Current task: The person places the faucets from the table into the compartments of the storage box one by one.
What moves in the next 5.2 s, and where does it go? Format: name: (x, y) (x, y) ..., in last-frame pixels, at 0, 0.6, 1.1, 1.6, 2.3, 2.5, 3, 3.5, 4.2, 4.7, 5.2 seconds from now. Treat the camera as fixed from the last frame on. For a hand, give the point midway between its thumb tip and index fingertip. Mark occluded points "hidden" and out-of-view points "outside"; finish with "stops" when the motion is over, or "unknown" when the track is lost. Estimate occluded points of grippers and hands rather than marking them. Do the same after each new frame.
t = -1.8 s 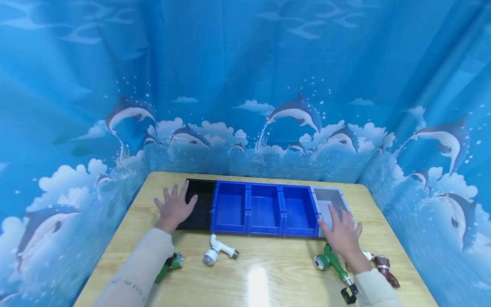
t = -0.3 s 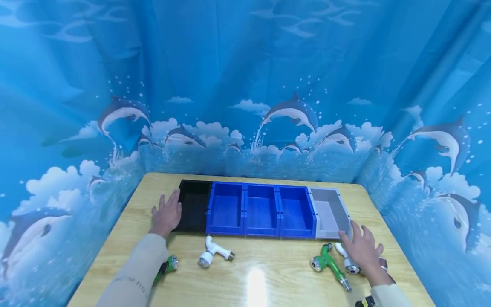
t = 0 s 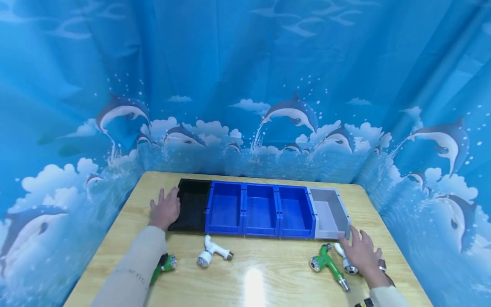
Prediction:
brown faucet: (383, 268) (383, 268) (383, 268) (383, 268) (376, 268) (374, 268) (370, 269) (371, 270) (374, 271) stops

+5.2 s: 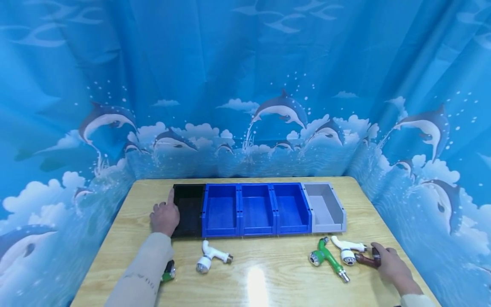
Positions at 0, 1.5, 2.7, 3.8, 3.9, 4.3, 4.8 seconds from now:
brown faucet: (372, 260) (364, 232) (342, 209) (326, 201) (325, 201) stops
right hand: (376, 256) (370, 228) (348, 206) (332, 201) (331, 201) stops

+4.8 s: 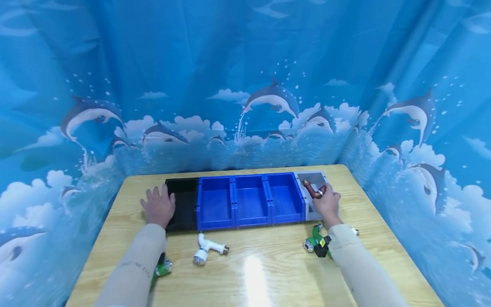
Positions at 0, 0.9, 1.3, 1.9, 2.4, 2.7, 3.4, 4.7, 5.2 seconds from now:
right hand: (321, 193) (318, 194) (316, 195) (317, 193) (316, 193) (316, 194) (315, 192) (329, 204) (342, 219)

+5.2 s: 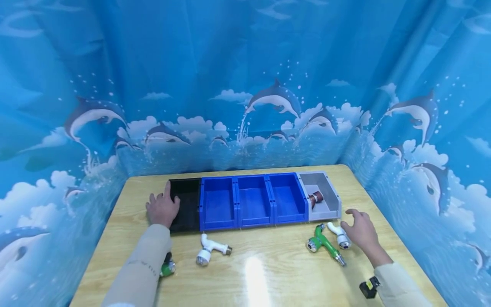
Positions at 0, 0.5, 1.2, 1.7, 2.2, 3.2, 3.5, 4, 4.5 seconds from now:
right hand: (345, 218) (337, 227) (336, 234) (338, 239) (338, 240) (339, 240) (339, 238) (339, 235) (336, 232)

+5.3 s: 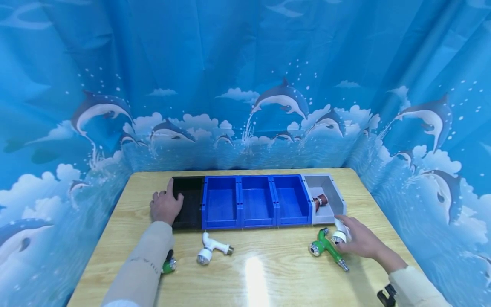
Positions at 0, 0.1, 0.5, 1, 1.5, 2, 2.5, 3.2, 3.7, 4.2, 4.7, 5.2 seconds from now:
white faucet: (341, 232) (341, 231) (336, 228) (332, 225) (328, 222) (322, 219) (317, 216) (312, 213) (307, 208) (296, 198) (293, 194) (289, 192)
right hand: (335, 232) (335, 231) (331, 227) (326, 224) (323, 221) (318, 218) (313, 215) (307, 211) (302, 206) (292, 196) (290, 192) (286, 190)

